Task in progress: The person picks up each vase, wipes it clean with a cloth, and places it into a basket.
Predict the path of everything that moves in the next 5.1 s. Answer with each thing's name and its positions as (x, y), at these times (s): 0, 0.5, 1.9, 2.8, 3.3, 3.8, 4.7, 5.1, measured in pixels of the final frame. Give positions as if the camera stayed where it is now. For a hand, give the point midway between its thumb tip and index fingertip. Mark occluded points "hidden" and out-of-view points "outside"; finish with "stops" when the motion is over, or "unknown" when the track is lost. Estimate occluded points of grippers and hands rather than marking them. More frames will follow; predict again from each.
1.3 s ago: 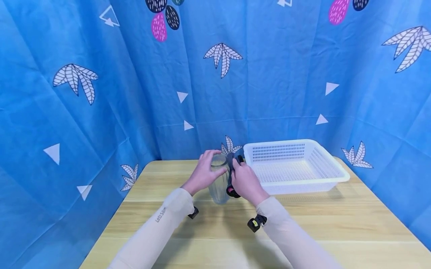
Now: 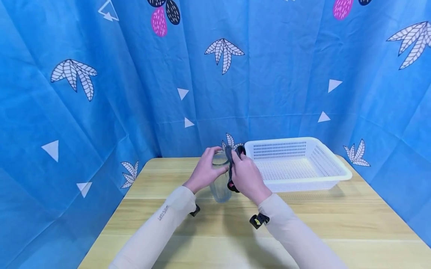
dark gray cloth with pink patch: (233, 168) (234, 196) (235, 196) (235, 183) (236, 194) (235, 167) (234, 183) (234, 196)
right hand: (230, 157) (233, 185) (232, 183) (232, 171) (232, 179) (232, 157) (234, 174) (232, 185)

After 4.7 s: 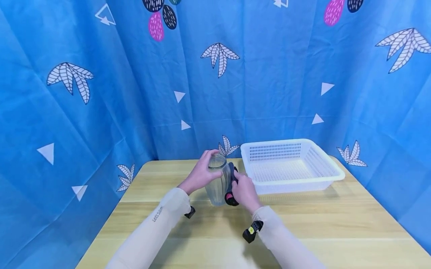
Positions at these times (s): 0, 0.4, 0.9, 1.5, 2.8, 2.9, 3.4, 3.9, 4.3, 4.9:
dark gray cloth with pink patch: (231, 185) (231, 198) (232, 176) (231, 197) (230, 177) (230, 180) (230, 196) (230, 175) (231, 197) (232, 185)
right hand: (231, 175) (229, 187) (229, 165) (227, 183) (226, 174) (227, 177) (227, 185) (226, 170) (227, 185) (229, 176)

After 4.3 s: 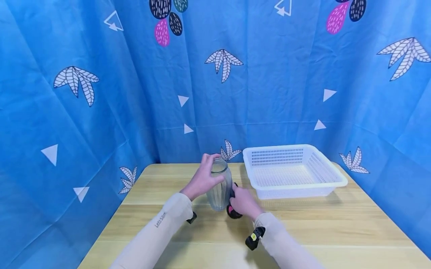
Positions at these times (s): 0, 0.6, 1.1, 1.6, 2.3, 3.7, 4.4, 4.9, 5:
dark gray cloth with pink patch: (233, 202) (235, 190) (232, 185) (234, 204) (232, 181) (235, 184) (237, 198) (234, 181) (234, 184)
right hand: (229, 190) (232, 181) (231, 179) (229, 192) (231, 175) (232, 176) (232, 188) (232, 173) (232, 176)

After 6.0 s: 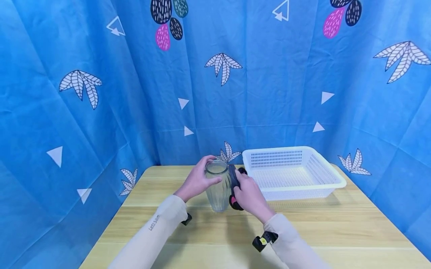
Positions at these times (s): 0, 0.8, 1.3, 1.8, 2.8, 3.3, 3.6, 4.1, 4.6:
dark gray cloth with pink patch: (235, 187) (235, 204) (236, 199) (233, 179) (234, 194) (233, 186) (232, 203) (234, 194) (234, 181)
right hand: (233, 177) (230, 196) (233, 189) (230, 172) (231, 185) (231, 179) (229, 196) (232, 184) (231, 175)

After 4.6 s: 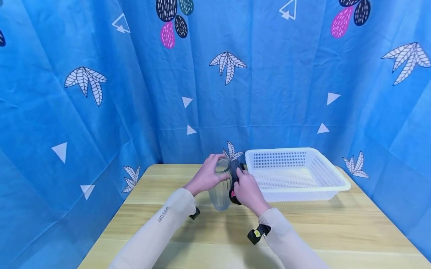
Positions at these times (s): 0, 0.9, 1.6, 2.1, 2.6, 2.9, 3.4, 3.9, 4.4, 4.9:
dark gray cloth with pink patch: (236, 181) (236, 185) (235, 203) (237, 194) (236, 180) (235, 192) (235, 201) (233, 180) (234, 204) (235, 187)
right hand: (234, 175) (234, 176) (232, 194) (235, 184) (234, 172) (234, 185) (233, 191) (232, 174) (230, 198) (232, 178)

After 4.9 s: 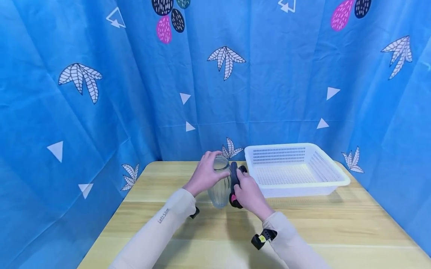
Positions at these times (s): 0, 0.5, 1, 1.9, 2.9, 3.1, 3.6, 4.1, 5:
dark gray cloth with pink patch: (236, 185) (236, 187) (236, 199) (236, 194) (235, 181) (235, 186) (235, 202) (235, 186) (236, 200)
right hand: (233, 176) (232, 180) (232, 191) (233, 188) (233, 173) (234, 179) (231, 198) (232, 177) (232, 196)

